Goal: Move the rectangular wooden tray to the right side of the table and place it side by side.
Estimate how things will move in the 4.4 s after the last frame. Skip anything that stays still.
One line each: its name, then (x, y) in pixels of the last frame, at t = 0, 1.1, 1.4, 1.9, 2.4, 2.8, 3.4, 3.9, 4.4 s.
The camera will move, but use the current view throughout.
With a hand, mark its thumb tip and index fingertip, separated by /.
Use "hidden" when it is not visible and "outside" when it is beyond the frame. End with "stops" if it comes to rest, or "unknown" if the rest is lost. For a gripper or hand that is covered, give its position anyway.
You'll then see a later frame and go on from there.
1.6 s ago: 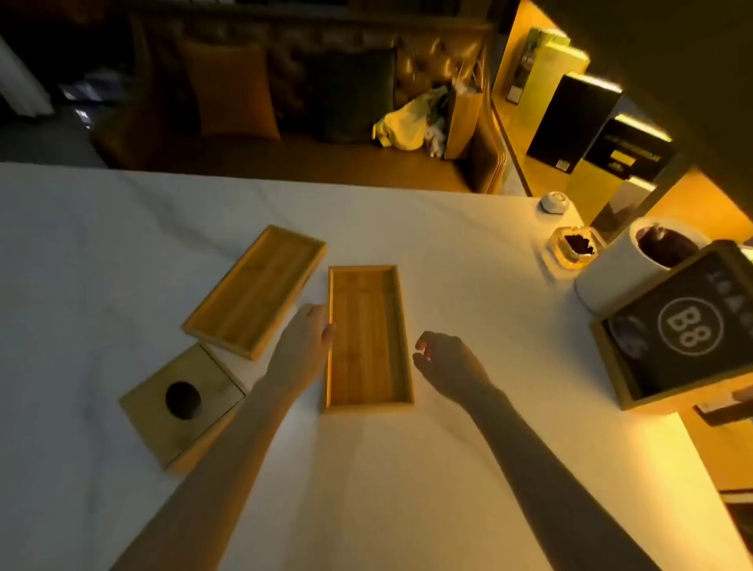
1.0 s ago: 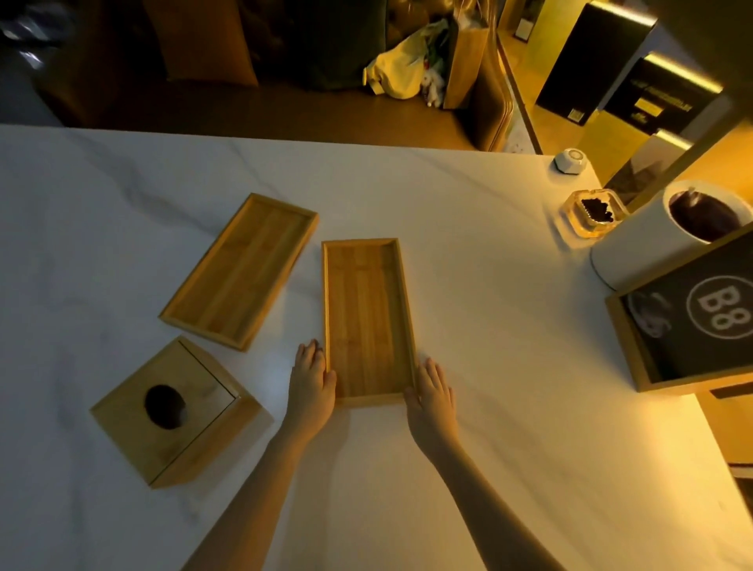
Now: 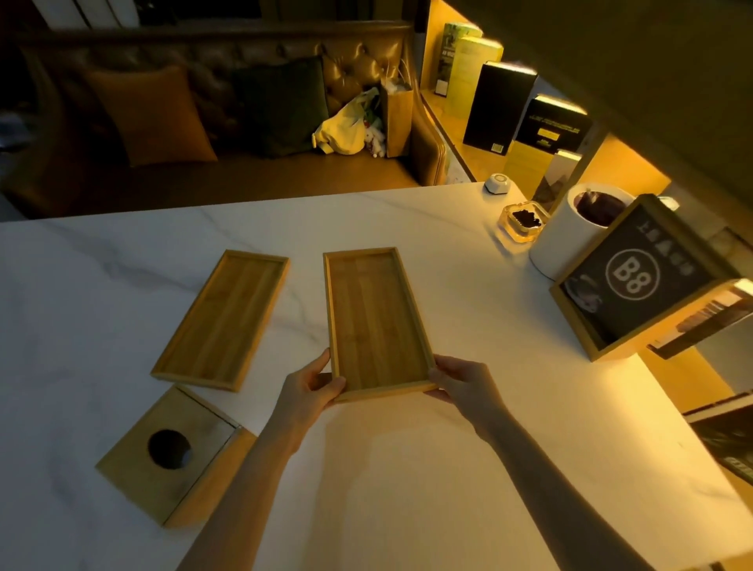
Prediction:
rectangular wooden tray: (375, 320) (521, 304) (520, 300) (518, 301) (521, 301) stops
left hand: (342, 377)/(337, 346) (504, 348)/(485, 322) (502, 341)/(485, 318) (498, 345)/(484, 322) (509, 373)/(494, 345) (522, 368)/(505, 347) (536, 364)/(513, 349) (527, 370)/(516, 346) (469, 336)/(464, 349)
right hand: (430, 372)/(425, 359) (578, 351)/(564, 346) (574, 346)/(563, 345) (572, 350)/(565, 343) (560, 377)/(558, 359) (573, 375)/(568, 361) (581, 373)/(575, 362) (576, 378)/(575, 369) (513, 336)/(515, 341)

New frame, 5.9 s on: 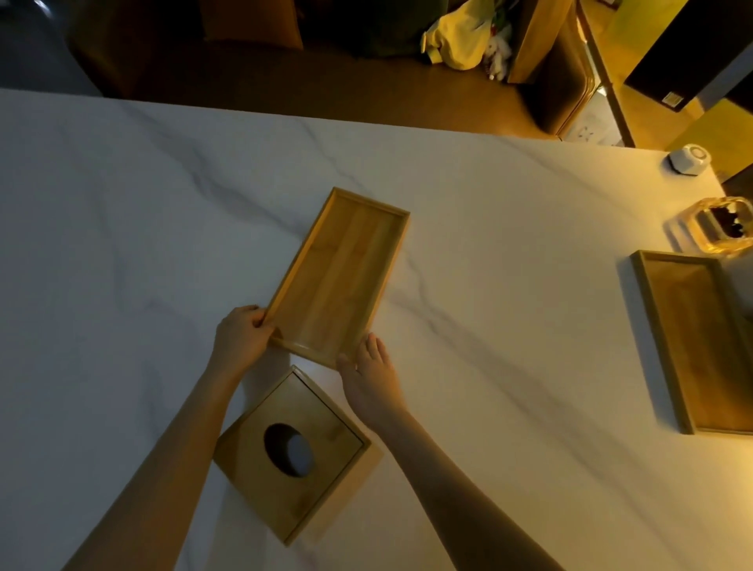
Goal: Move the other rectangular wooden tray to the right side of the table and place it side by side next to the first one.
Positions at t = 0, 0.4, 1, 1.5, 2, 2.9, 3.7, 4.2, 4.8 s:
rectangular wooden tray: (339, 276) (355, 270) (463, 276) (574, 310) (582, 323) (575, 324) (591, 327) (604, 334) (606, 335)
left hand: (273, 320)/(281, 323) (296, 323)/(293, 303) (430, 352)/(420, 328) (573, 386)/(566, 365) (587, 396)/(566, 368) (561, 392)/(544, 367) (637, 450)/(574, 393) (646, 456)/(594, 404) (639, 456)/(596, 408)
right hand: (343, 349)/(360, 328) (385, 338)/(391, 330) (536, 377)/(528, 357) (669, 416)/(656, 395) (681, 413)/(665, 403) (660, 409)/(649, 401) (641, 453)/(633, 422) (668, 458)/(657, 420) (684, 460)/(673, 422)

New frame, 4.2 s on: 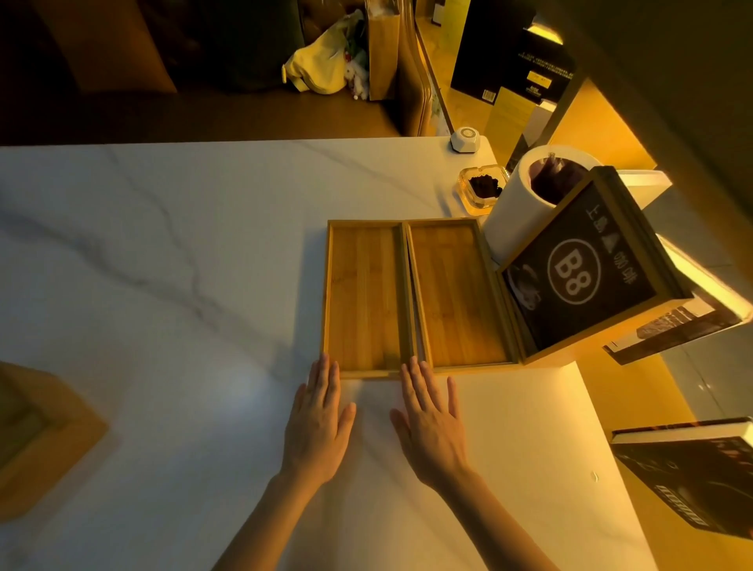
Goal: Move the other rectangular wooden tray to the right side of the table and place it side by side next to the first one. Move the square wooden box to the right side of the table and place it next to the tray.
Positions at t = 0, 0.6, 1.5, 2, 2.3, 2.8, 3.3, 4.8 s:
square wooden box with oval hole: (23, 436) (23, 436) (23, 436) (23, 436) (23, 436) (20, 429) (95, 384) (483, 430)
left hand: (357, 396)/(332, 359) (362, 399)/(342, 364) (312, 371)/(314, 361) (5, 387)/(26, 380) outside outside outside (450, 433)/(444, 433)
right hand: (394, 397)/(407, 367) (405, 395)/(419, 366) (381, 372)/(390, 367) (122, 369)/(149, 373) (38, 432)/(90, 385) (4, 451)/(48, 437) (85, 414)/(129, 403) (538, 462)/(539, 443)

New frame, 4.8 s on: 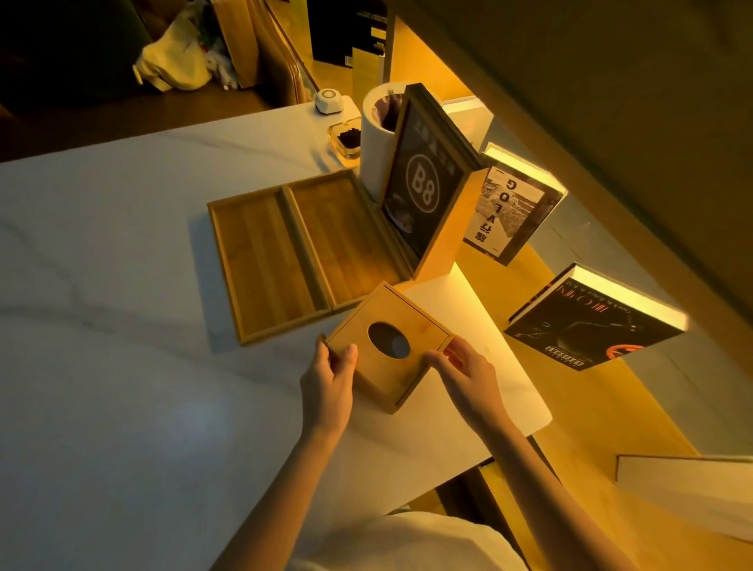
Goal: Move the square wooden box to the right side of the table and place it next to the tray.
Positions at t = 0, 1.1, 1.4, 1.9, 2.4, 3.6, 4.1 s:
square wooden box with oval hole: (388, 341) (389, 339) (390, 337) (390, 337) (406, 326) (460, 288) (461, 287)
left hand: (350, 345)/(348, 349) (377, 374)/(349, 315) (373, 370)/(353, 310) (374, 383)/(352, 326) (391, 369)/(369, 315) (448, 325)/(428, 274) (440, 303)/(427, 271)
right hand: (425, 344)/(428, 332) (410, 372)/(438, 329) (409, 372)/(438, 333) (393, 387)/(407, 346) (412, 375)/(423, 339) (465, 330)/(478, 301) (462, 311)/(461, 297)

